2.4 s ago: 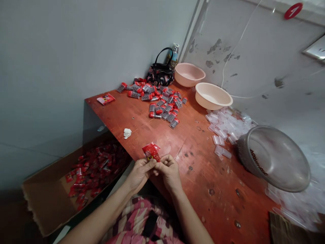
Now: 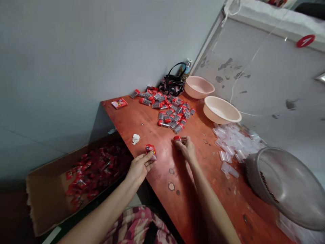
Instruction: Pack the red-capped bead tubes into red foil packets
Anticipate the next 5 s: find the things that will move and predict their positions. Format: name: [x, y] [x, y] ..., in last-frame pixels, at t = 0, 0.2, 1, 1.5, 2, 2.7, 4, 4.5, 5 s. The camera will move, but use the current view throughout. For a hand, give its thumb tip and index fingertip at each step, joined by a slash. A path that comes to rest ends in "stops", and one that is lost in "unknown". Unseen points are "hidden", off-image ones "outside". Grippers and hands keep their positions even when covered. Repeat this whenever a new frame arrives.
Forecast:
red foil packet: [151, 152] [151, 151] [163, 162] [160, 159] [165, 162] [168, 159] [164, 152] [163, 160] [117, 157]
red-capped bead tube: [180, 140] [171, 159] [177, 157] [169, 177] [169, 174] hidden [170, 169] [168, 173] hidden
left hand: [152, 153]/[152, 155] [152, 152]/[152, 153] [162, 162]/[162, 165] [160, 157]/[159, 158] [164, 159]/[165, 161] [171, 165]/[173, 170] [167, 161]/[167, 163] [166, 171]/[167, 176] [119, 167]/[127, 164]
right hand: [177, 141]/[180, 139] [174, 158]/[175, 152] [174, 159]/[174, 158] [168, 182]/[171, 171] [167, 178]/[174, 167] [169, 175]/[177, 162] [170, 177]/[172, 173] [167, 175]/[172, 173] [146, 171]/[152, 167]

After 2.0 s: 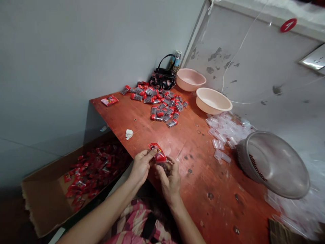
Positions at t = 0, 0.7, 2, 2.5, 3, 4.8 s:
red foil packet: [157, 152] [159, 149] [155, 143] [155, 150] [110, 152] hidden
left hand: [156, 150]/[157, 152] [163, 155]/[165, 159] [158, 151]/[159, 153] [159, 161]/[160, 165] [112, 162]/[120, 158] [109, 95]/[110, 96]
right hand: [160, 167]/[167, 157] [162, 164]/[169, 152] [163, 166]/[165, 162] [160, 164]/[164, 163] [139, 162]/[145, 159] [157, 145]/[157, 148]

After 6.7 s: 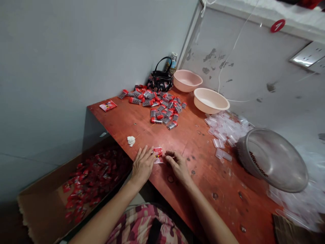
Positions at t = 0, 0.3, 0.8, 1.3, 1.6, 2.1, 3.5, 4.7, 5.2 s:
red foil packet: hidden [160, 151] [155, 150] [145, 149] [144, 147] [151, 148] [160, 147] [156, 146] [157, 149]
red-capped bead tube: [172, 125] [172, 125] [172, 125] [171, 125] [167, 145] [163, 160] [163, 159] [160, 160] [161, 164]
left hand: [157, 159]/[159, 153] [156, 160]/[160, 153] [154, 154]/[155, 157] [147, 149]/[146, 152] [143, 145]/[143, 145] [151, 147]/[152, 147] [162, 155]/[164, 159] [159, 153]/[161, 157] [161, 158]/[163, 160]
right hand: [169, 156]/[166, 153] [163, 154]/[163, 149] [156, 149]/[158, 145] [169, 123]/[175, 120] [167, 144]/[166, 143] [163, 162]/[162, 157] [164, 161]/[164, 161] [164, 164]/[165, 162] [166, 164]/[165, 163]

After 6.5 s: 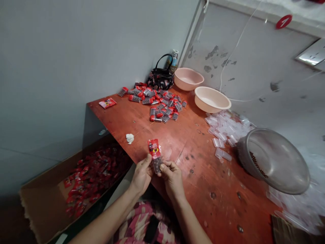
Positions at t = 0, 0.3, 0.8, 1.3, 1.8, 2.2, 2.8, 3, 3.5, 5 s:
left hand: [152, 155]/[160, 157] [156, 159]/[160, 159] [156, 158]/[161, 159] [152, 161]/[154, 158] [152, 160]/[153, 163] [152, 158]/[158, 159] [159, 158]/[163, 159] [161, 160]/[164, 160] [161, 164]/[162, 166] [156, 158]/[159, 151]
right hand: [162, 165]/[162, 164] [163, 165]/[163, 163] [163, 165]/[164, 164] [164, 165]/[164, 163] [163, 167]/[163, 166] [163, 167]/[162, 167] [162, 169]/[159, 167] [163, 169]/[160, 167] [164, 167]/[162, 167] [163, 154]/[165, 149]

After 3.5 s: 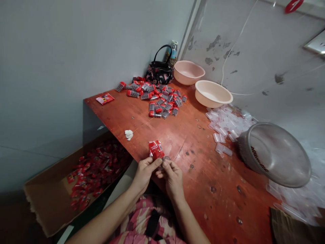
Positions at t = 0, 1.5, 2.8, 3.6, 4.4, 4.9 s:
red foil packet: hidden [157, 146] [140, 140] [156, 143] [157, 142] [153, 142]
red-capped bead tube: hidden hidden [172, 127] [161, 157] stops
left hand: [160, 160]/[162, 162] [155, 154]/[158, 147] [139, 142]/[139, 141] [156, 145]/[157, 144] [160, 150]/[161, 151] [158, 151]/[160, 152]
right hand: [164, 163]/[161, 163] [163, 150]/[164, 145] [168, 130]/[165, 127] [162, 159]/[160, 156] [164, 155]/[161, 155] [162, 158]/[163, 154]

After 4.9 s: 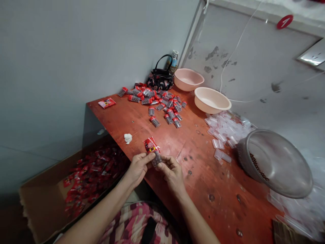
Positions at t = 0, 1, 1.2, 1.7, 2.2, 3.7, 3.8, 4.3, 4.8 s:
red foil packet: hidden [155, 153] [156, 149] [145, 152] [133, 146] [147, 141] [146, 141] [148, 142] [150, 145]
red-capped bead tube: [154, 121] [154, 121] [154, 121] [154, 121] [155, 129] [153, 155] [152, 155] [152, 157] [154, 159]
left hand: [155, 155]/[157, 156] [154, 157]/[154, 151] [153, 157]/[155, 152] [145, 150]/[146, 154] [132, 144]/[132, 144] [151, 149]/[152, 151] [150, 148]/[152, 151] [151, 150]/[154, 154] [152, 154]/[154, 156]
right hand: [160, 162]/[161, 158] [163, 154]/[161, 154] [159, 152]/[160, 148] [151, 135]/[152, 134] [157, 132]/[156, 135] [155, 159]/[153, 156] [155, 158]/[153, 158] [157, 157]/[154, 160] [158, 155]/[158, 156]

